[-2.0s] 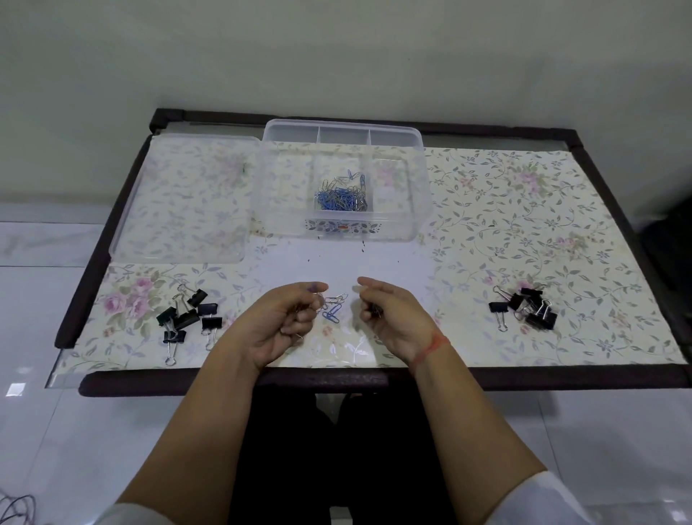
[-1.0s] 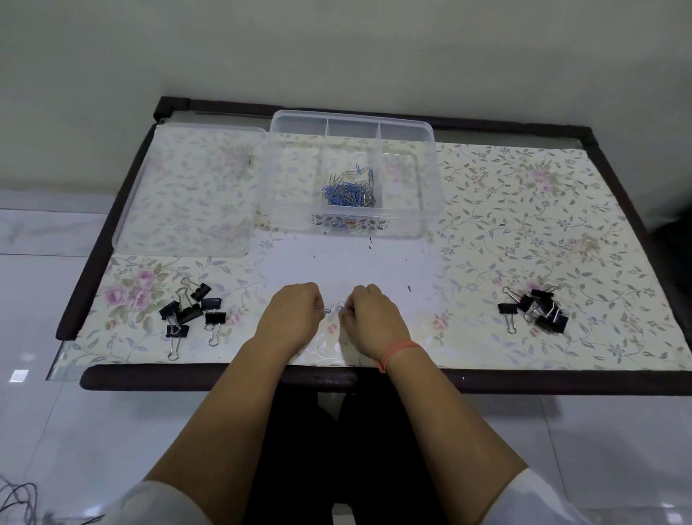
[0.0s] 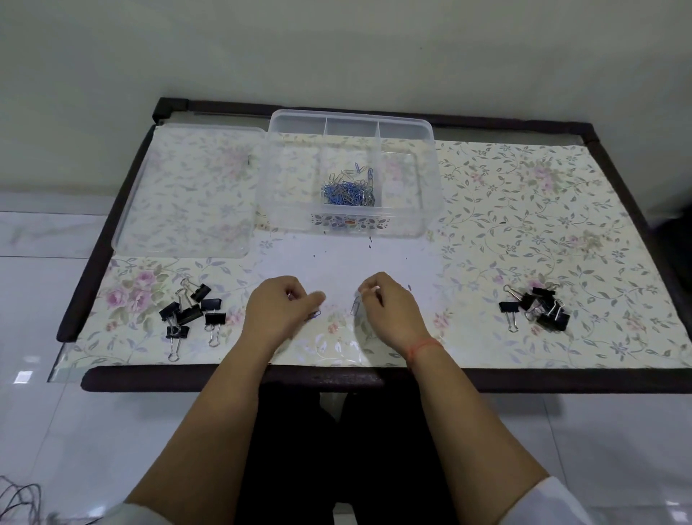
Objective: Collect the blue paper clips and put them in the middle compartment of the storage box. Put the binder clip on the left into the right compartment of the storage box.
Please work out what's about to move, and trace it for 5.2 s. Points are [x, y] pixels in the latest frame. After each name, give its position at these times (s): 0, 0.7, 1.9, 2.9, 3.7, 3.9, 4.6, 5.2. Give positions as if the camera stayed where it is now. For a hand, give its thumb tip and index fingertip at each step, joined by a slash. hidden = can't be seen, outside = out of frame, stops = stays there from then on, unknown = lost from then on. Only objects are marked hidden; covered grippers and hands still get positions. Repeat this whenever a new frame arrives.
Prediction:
bunch of blue paper clips: [314, 314] [319, 290] [341, 160] hidden hidden hidden hidden hidden
bunch of blue paper clips: [359, 300] hidden [360, 151] hidden hidden hidden hidden hidden
bunch of black binder clips: [178, 319] [178, 319] [178, 319] [178, 319] [176, 314] [178, 315] [188, 308] [147, 320]
bunch of black binder clips: [210, 305] [210, 305] hidden hidden [217, 300] [213, 300] [230, 288] [213, 291]
left hand: [321, 294]/[303, 309] [324, 295]/[320, 302] [329, 139]/[349, 141] [211, 285]/[217, 275] [162, 334]/[130, 311] [162, 329]/[159, 312] [169, 299]/[151, 311] [136, 308]/[148, 307]
right hand: [368, 288]/[361, 292] [369, 274]/[367, 291] [367, 144]/[358, 135] [283, 292]/[271, 287] [233, 296]/[233, 290] [247, 285]/[225, 283] [232, 275]/[217, 283] [202, 287]/[212, 276]

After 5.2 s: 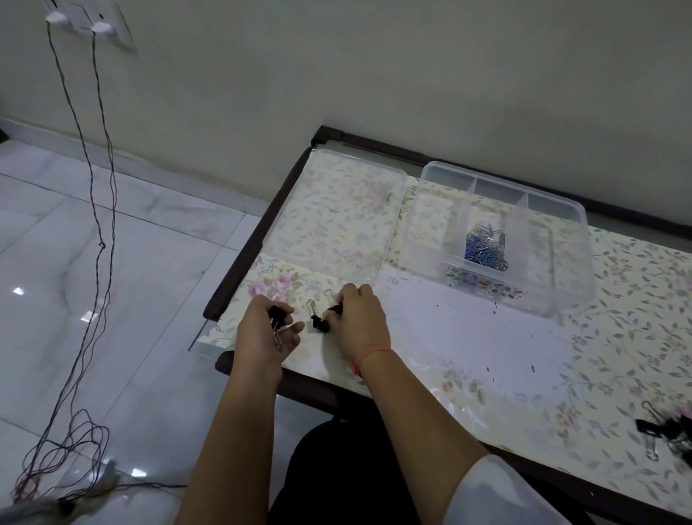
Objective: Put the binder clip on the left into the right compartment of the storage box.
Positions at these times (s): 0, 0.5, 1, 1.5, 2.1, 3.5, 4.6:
bunch of black binder clips: [279, 320] [318, 321] [368, 318] [540, 254] [545, 263] stops
bunch of black binder clips: [336, 311] [399, 329] [455, 348] [572, 260] [550, 273] stops
bunch of black binder clips: [656, 429] [656, 429] [656, 429] [656, 429] [656, 429] [582, 412] [613, 402]
bunch of black binder clips: [681, 438] [681, 438] [681, 438] [681, 438] [681, 438] [672, 423] [659, 422]
left hand: [280, 309]/[292, 311] [334, 325]/[305, 312] [375, 338]/[379, 337] [559, 223]/[574, 237] [603, 267]/[609, 273] [607, 424]/[620, 415] [668, 406]/[671, 414]
right hand: [333, 306]/[341, 296] [401, 307]/[391, 310] [462, 330]/[461, 330] [601, 237]/[610, 237] [638, 284]/[635, 284] outside [687, 446]/outside

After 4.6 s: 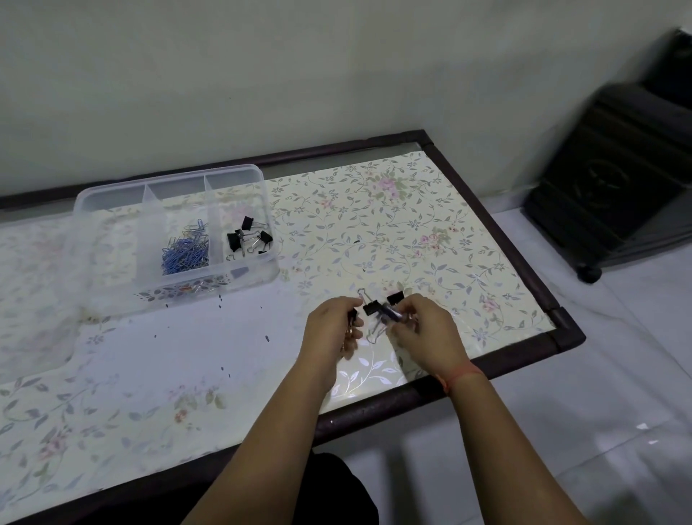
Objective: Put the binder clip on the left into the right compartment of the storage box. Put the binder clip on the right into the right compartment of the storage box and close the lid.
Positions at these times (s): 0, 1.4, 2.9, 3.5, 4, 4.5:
bunch of black binder clips: [354, 318] [345, 308] [235, 233] stops
bunch of black binder clips: [391, 311] [399, 308] [251, 237] stops
translucent plastic lid: [35, 297] [35, 297] [35, 297] [35, 297] [30, 306] outside
left hand: [357, 306]/[365, 310] [365, 308]/[331, 295] [193, 180]/[229, 198] [74, 278]/[80, 270] outside outside
right hand: [395, 324]/[394, 313] [398, 302]/[399, 297] [244, 169]/[230, 194] [137, 280]/[109, 279] [63, 405]/[31, 395] outside

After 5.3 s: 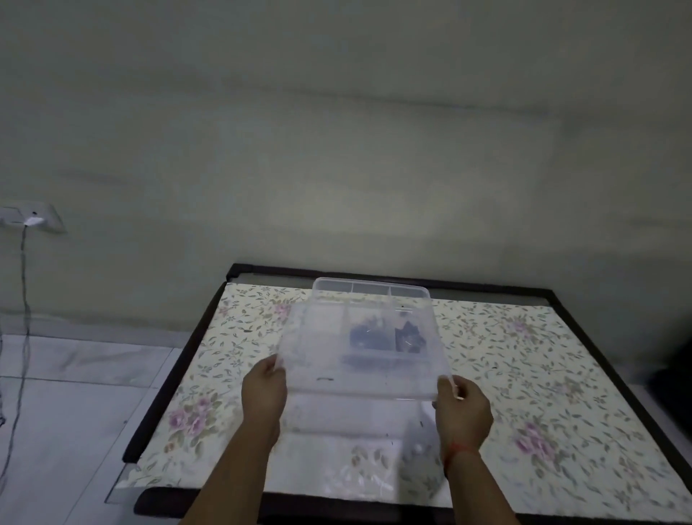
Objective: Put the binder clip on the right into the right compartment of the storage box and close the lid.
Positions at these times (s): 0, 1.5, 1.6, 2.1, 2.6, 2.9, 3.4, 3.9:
translucent plastic lid: [363, 350] [371, 390] [370, 390] [371, 398] [372, 395] [369, 389] [367, 330] [367, 312]
clear compartment storage box: [371, 327] [374, 399] [374, 399] [374, 400] [375, 399] [373, 394] [370, 333] [370, 312]
left hand: [281, 364]/[284, 356] [293, 373]/[299, 408] [292, 374]/[300, 411] [303, 335]/[305, 363] [297, 359]/[305, 375] [291, 393]/[297, 387] [305, 326]/[308, 327] [310, 303]/[313, 307]
right hand: [445, 377]/[441, 378] [464, 397]/[454, 424] [463, 396]/[453, 423] [448, 343]/[446, 360] [459, 373]/[446, 387] [463, 406]/[459, 384] [442, 337]/[437, 323] [437, 316]/[432, 306]

